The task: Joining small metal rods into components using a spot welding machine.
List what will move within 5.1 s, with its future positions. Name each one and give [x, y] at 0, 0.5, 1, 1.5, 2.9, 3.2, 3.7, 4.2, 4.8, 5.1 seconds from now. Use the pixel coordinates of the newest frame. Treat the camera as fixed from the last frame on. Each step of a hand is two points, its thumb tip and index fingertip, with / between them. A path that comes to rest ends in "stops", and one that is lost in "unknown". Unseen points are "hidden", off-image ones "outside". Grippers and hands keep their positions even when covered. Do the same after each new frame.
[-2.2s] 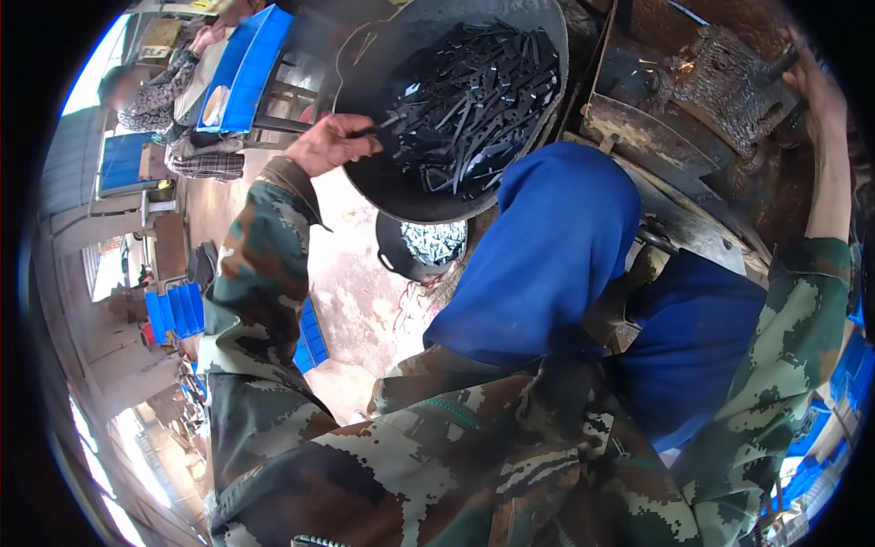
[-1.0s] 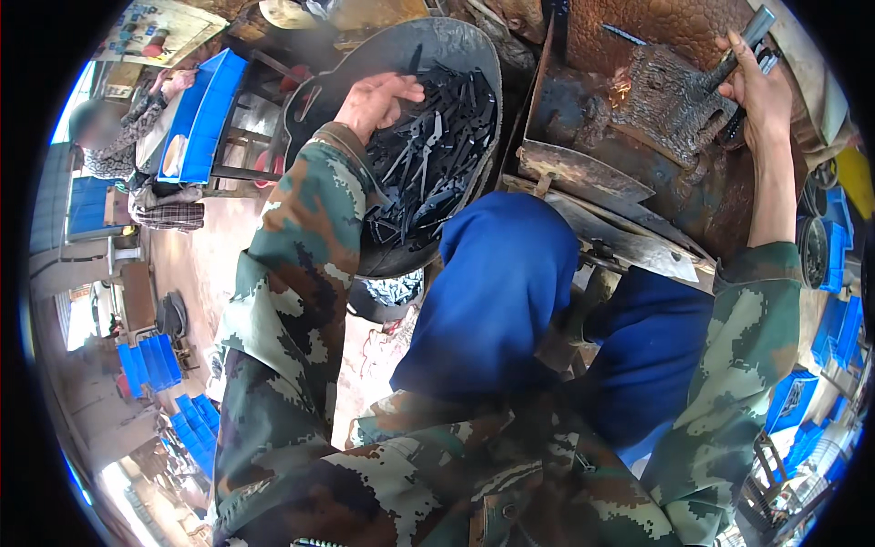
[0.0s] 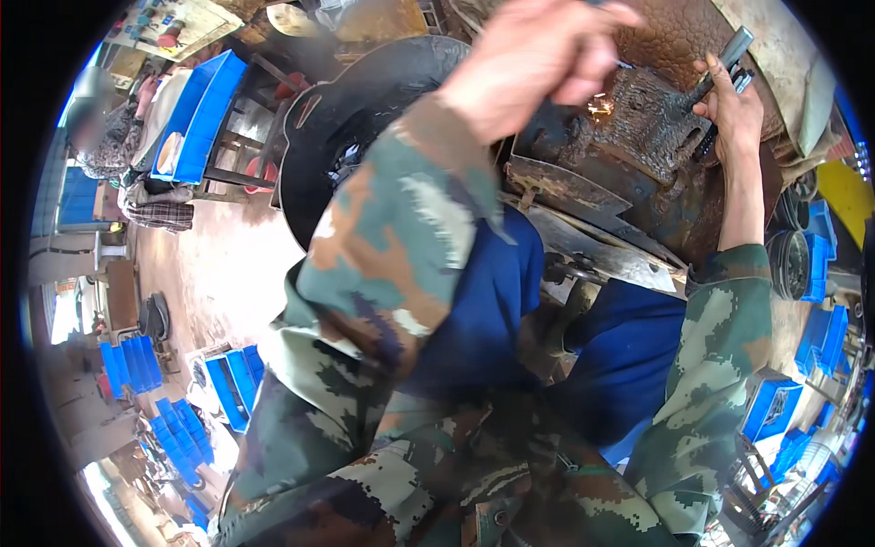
hinged machine clamp with steel lever handle: [704, 88] [720, 69] [744, 70] [738, 69] hidden [665, 109] [693, 111] [642, 240] stops
stack of ground metal plier halves: [720, 120] [743, 88] [758, 92] [754, 91] hidden hidden [717, 127] [649, 266] [727, 205] [711, 198]
handful of dark metal plier blanks: [595, 5] [720, 74] [718, 74] [707, 72] hidden [629, 21] [628, 19] [644, 96] [650, 99] [689, 112]
single metal plier half: hidden hidden hidden hidden hidden hidden hidden hidden [646, 157] [697, 138]
left hand: [602, 13]/[629, 32] [710, 94]/[712, 96] [705, 92]/[707, 81] [697, 85]/[702, 82] [595, 15]/[604, 16] [630, 45]/[636, 50] [637, 43]/[636, 48] [638, 110]/[624, 105] [643, 115]/[637, 121] [694, 139]/[691, 152]
right hand: [707, 58]/[703, 63] [720, 71]/[712, 67] [726, 71]/[721, 73] [725, 65]/[714, 65] [676, 37]/[678, 43] [702, 51]/[701, 60] [701, 70]/[698, 74] [647, 272]/[642, 245] [721, 162]/[713, 158] [717, 148]/[713, 139]

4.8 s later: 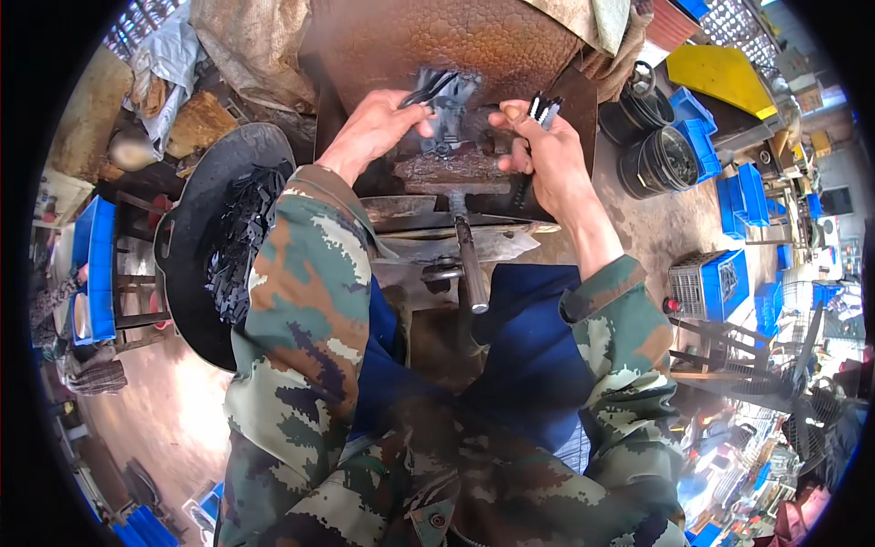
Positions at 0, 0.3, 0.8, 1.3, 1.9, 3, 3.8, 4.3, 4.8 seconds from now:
hinged machine clamp with steel lever handle: [461, 219] [461, 219] [461, 219] [461, 219] [461, 219] [480, 62] stops
stack of ground metal plier halves: [533, 144] [510, 147] [530, 157] [540, 171] [522, 190] [507, 53] [505, 76] stops
handful of dark metal plier blanks: [427, 92] [452, 84] [427, 113] [428, 131] [414, 109] [426, 55] [230, 144] [200, 260] [168, 262]
single metal plier half: [444, 145] [477, 102] [492, 138] [521, 157] hidden hidden hidden hidden hidden
left hand: [424, 109]/[423, 118] [464, 107]/[473, 118] [412, 128]/[415, 135] [406, 141]/[415, 138] [402, 122]/[401, 125] [425, 64]/[425, 72] [238, 157]/[243, 153] [210, 268]/[197, 268] [175, 269]/[171, 267]
right hand: [506, 110]/[501, 111] [493, 100]/[489, 94] [517, 110]/[509, 117] [549, 120]/[532, 126] [494, 196]/[486, 185] [471, 32]/[480, 37] [470, 30]/[471, 39] stops

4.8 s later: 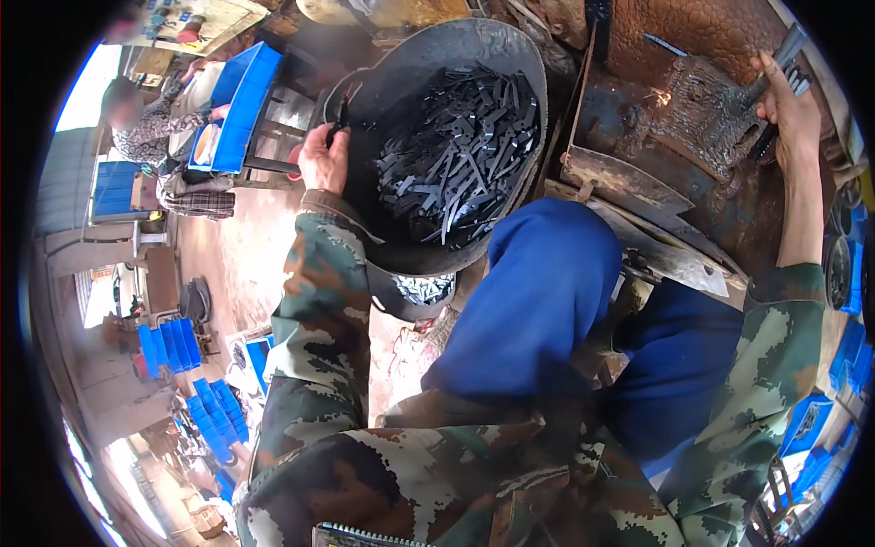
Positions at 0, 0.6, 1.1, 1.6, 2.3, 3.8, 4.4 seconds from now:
handful of dark metal plier blanks: [338, 120] [348, 127] [393, 102] [401, 107] [402, 110] [442, 136] [501, 131]
left hand: [344, 130]/[339, 127] [339, 107]/[348, 108] [408, 119]/[387, 101] [410, 121]/[390, 105] [409, 124]/[396, 107] [447, 152]/[449, 146] [492, 145]/[488, 130]

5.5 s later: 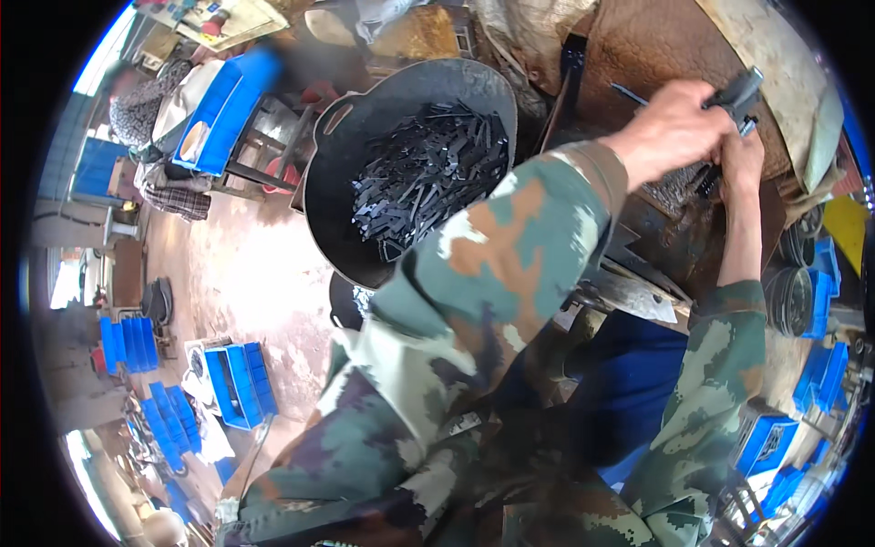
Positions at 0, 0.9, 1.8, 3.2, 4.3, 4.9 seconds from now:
hinged machine clamp with steel lever handle: [714, 112] [707, 184] [649, 274] stops
stack of ground metal plier halves: [720, 161] [727, 224] [723, 251] [718, 251] [705, 259] [660, 292]
handful of dark metal plier blanks: [727, 96] [683, 93] [658, 142] [643, 157] [636, 132] [637, 104]
single metal plier half: hidden hidden [651, 191] [714, 207] hidden hidden
left hand: [733, 127]/[730, 126] [677, 120]/[670, 123] [639, 157]/[631, 157] [622, 165]/[622, 167] [623, 142]/[613, 126] [623, 127]/[614, 125]
right hand: [723, 114]/[718, 124] [708, 176]/[704, 172] [725, 213]/[718, 207] [757, 212]/[742, 206] [680, 253]/[679, 243] [635, 289]/[644, 259]

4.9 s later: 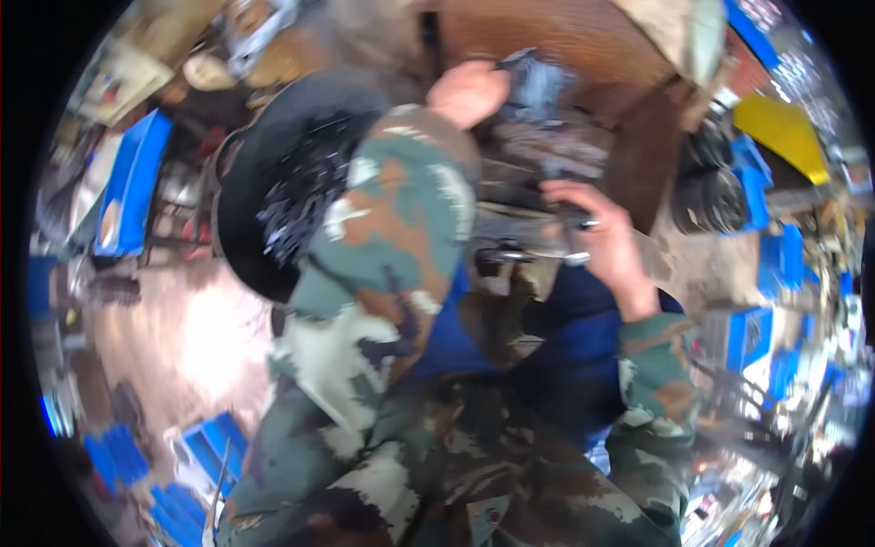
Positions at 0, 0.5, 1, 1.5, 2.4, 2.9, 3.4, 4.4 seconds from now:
hinged machine clamp with steel lever handle: [563, 205] [580, 89] [575, 58] [569, 64] stops
stack of ground metal plier halves: [580, 226] [589, 99] [584, 63] [606, 97] [766, 421] [739, 514] [695, 486] [664, 455]
handful of dark metal plier blanks: [511, 62] [545, 29] [540, 30] [556, 43] [739, 332] [775, 396] [737, 370] [735, 347]
left hand: [502, 87]/[493, 88] [543, 47]/[531, 59] [541, 47]/[542, 62] [566, 63]/[580, 75] [729, 379]/[739, 356] [764, 423]/[762, 415] [723, 378]/[716, 375] [727, 353]/[715, 351]
right hand: [555, 231]/[554, 199] [581, 64]/[583, 69] [577, 32]/[575, 41] [635, 69]/[626, 67] [700, 382]/[707, 364] [702, 471]/[694, 457] [678, 487]/[675, 485] [654, 447]/[646, 448]

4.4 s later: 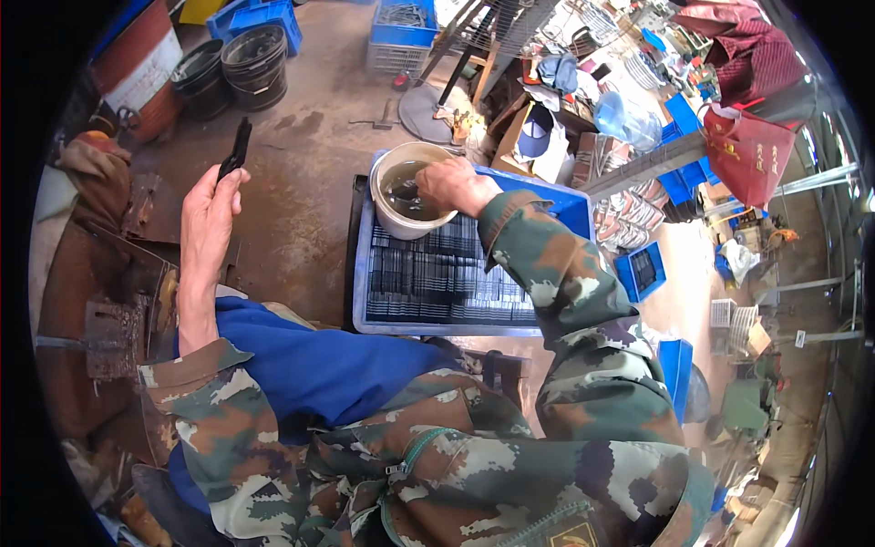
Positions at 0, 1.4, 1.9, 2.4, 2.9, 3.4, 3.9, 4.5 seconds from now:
stack of ground metal plier halves: [417, 191] [513, 235] [551, 279] [535, 296] [534, 283] [530, 277] [539, 282] hidden
handful of dark metal plier blanks: [237, 150] [212, 247] [210, 253] [208, 260] [196, 248] [86, 308] hidden [72, 394]
left hand: [237, 168]/[247, 177] [206, 265]/[211, 278] [206, 270]/[210, 280] [203, 276]/[209, 288] [195, 268]/[202, 278] [95, 320]/[102, 314] unknown
right hand: [427, 189]/[432, 195] [514, 241]/[507, 251] [553, 276]/[545, 285] [534, 286]/[530, 296] [531, 282]/[535, 281] [525, 280]/[526, 277] [445, 202]/[444, 183] [86, 299]/[86, 284]

